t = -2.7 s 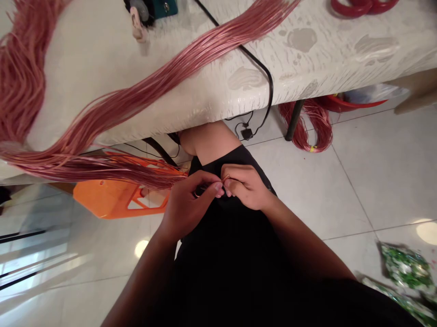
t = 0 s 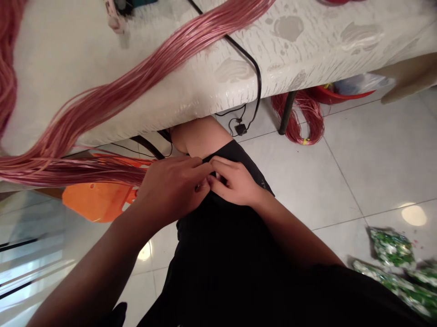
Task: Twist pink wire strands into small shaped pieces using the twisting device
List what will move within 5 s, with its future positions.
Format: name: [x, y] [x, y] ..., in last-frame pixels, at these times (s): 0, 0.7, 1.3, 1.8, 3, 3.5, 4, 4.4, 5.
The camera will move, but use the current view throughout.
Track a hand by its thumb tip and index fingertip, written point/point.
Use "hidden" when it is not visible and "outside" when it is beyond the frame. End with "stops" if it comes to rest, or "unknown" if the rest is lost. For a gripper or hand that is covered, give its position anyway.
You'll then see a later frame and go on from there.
single pink wire strand: [209, 177] [208, 174] [206, 177] [208, 180] [199, 175] [212, 170] [192, 166] [191, 170] [213, 170]
left hand: [199, 176]/[198, 185] [198, 176]/[191, 184] [197, 177]/[191, 186] [199, 184]/[194, 191] [185, 173]/[180, 178] [205, 171]/[210, 172] [160, 161]/[168, 164] [144, 155]/[157, 158] [199, 173]/[203, 156]
right hand: [209, 178]/[209, 182] [209, 177]/[214, 182] [210, 177]/[213, 182] [213, 182]/[216, 189] [221, 174]/[221, 183] [220, 170]/[221, 179] [223, 167]/[222, 176] [222, 169]/[223, 180] [228, 161]/[229, 169]

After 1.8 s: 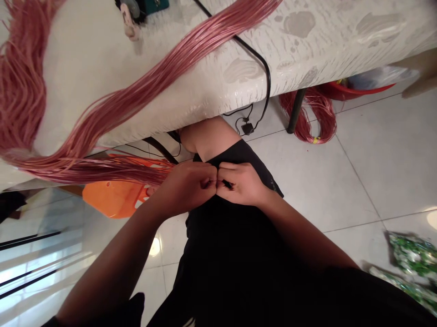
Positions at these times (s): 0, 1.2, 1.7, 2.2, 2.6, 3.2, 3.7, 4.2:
single pink wire strand: [217, 179] [208, 173] [221, 169] [201, 165] [200, 169] [222, 169] [216, 164] [221, 167]
left hand: [208, 183]/[204, 189] [195, 172]/[190, 176] [214, 170]/[219, 171] [171, 160]/[179, 163] [157, 155]/[169, 157] [209, 172]/[212, 155] [212, 168]/[222, 161] [217, 179]/[226, 179]
right hand: [221, 181]/[224, 187] [230, 173]/[230, 182] [229, 169]/[230, 178] [232, 166]/[231, 174] [231, 168]/[232, 178] [237, 160]/[238, 167] [220, 170]/[213, 159] [221, 165]/[218, 174]

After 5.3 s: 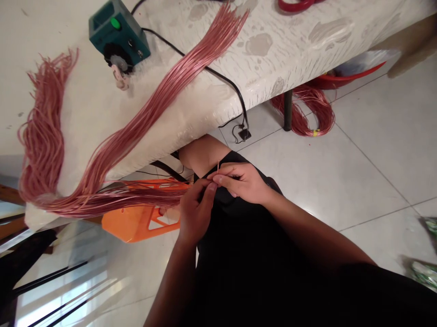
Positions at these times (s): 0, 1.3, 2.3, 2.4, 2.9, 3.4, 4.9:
single pink wire strand: [214, 178] [214, 186] [209, 191] [209, 192] [209, 197] stops
left hand: [214, 183]/[217, 190] [211, 191]/[216, 189] [205, 195]/[212, 200] [205, 196]/[212, 201] [205, 203]/[211, 209] [213, 200]/[212, 217] [212, 199]/[211, 212]
right hand: [214, 178]/[210, 182] [217, 186]/[210, 181] [208, 186]/[221, 193] [208, 187]/[222, 195] [209, 187]/[225, 197] [208, 192]/[223, 201] [206, 192]/[222, 207]

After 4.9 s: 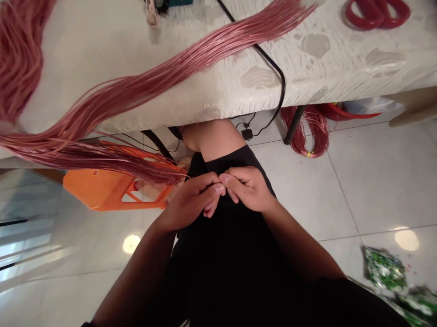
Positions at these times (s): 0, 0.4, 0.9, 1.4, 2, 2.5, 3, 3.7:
left hand: [222, 185]/[217, 198] [217, 190]/[221, 199] [222, 185]/[223, 194] [231, 184]/[229, 195] [228, 186]/[227, 195] [225, 189]/[223, 197] [221, 186]/[219, 198] [220, 181]/[212, 201]
right hand: [220, 177]/[230, 196] [221, 177]/[231, 199] [223, 172]/[234, 192] [228, 174]/[242, 193] [229, 174]/[244, 194] [225, 176]/[238, 193] [225, 174]/[234, 191] [227, 175]/[238, 191]

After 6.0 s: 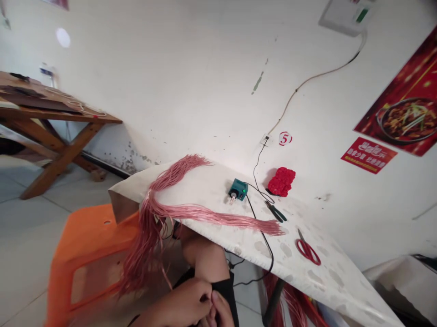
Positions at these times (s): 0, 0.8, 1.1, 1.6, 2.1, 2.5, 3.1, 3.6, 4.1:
single pink wire strand: [168, 282] [216, 297] [216, 298] [216, 298] [216, 297] [220, 308] [224, 304] [221, 308] [220, 308]
left hand: [212, 305]/[211, 319] [217, 298]/[212, 307] [221, 298]/[215, 310] [218, 301]/[213, 313] [219, 295]/[215, 307] [222, 303]/[214, 319] [226, 299]/[214, 315] [226, 306]/[215, 321] [225, 308]/[218, 318]
right hand: [217, 292]/[212, 318] [221, 288]/[217, 315] [221, 290]/[219, 321] [220, 290]/[219, 320] [218, 291]/[219, 315] [223, 297]/[222, 325] [240, 291]/[233, 316] [225, 299]/[222, 325] [224, 299]/[223, 322]

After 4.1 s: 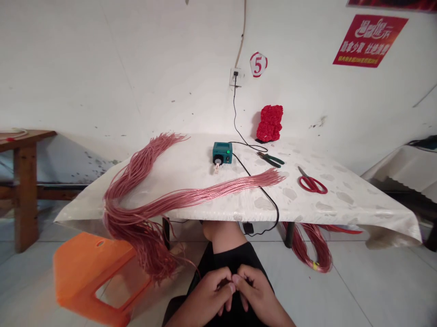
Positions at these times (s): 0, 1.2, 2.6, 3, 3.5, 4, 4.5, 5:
single pink wire strand: [233, 282] [242, 273] [235, 269] [235, 275] [239, 274] [240, 269] [238, 271] [242, 281]
left hand: [237, 282]/[233, 292] [243, 269]/[245, 284] [236, 267]/[236, 279] [237, 273]/[236, 285] [240, 274]/[240, 285] [236, 270]/[237, 280] [236, 274]/[237, 281] [239, 283]/[241, 295]
right hand: [234, 274]/[240, 290] [243, 263]/[248, 280] [235, 263]/[244, 281] [235, 265]/[244, 288] [241, 264]/[249, 285] [247, 260]/[250, 279] [244, 273]/[239, 273] [245, 271]/[248, 291]

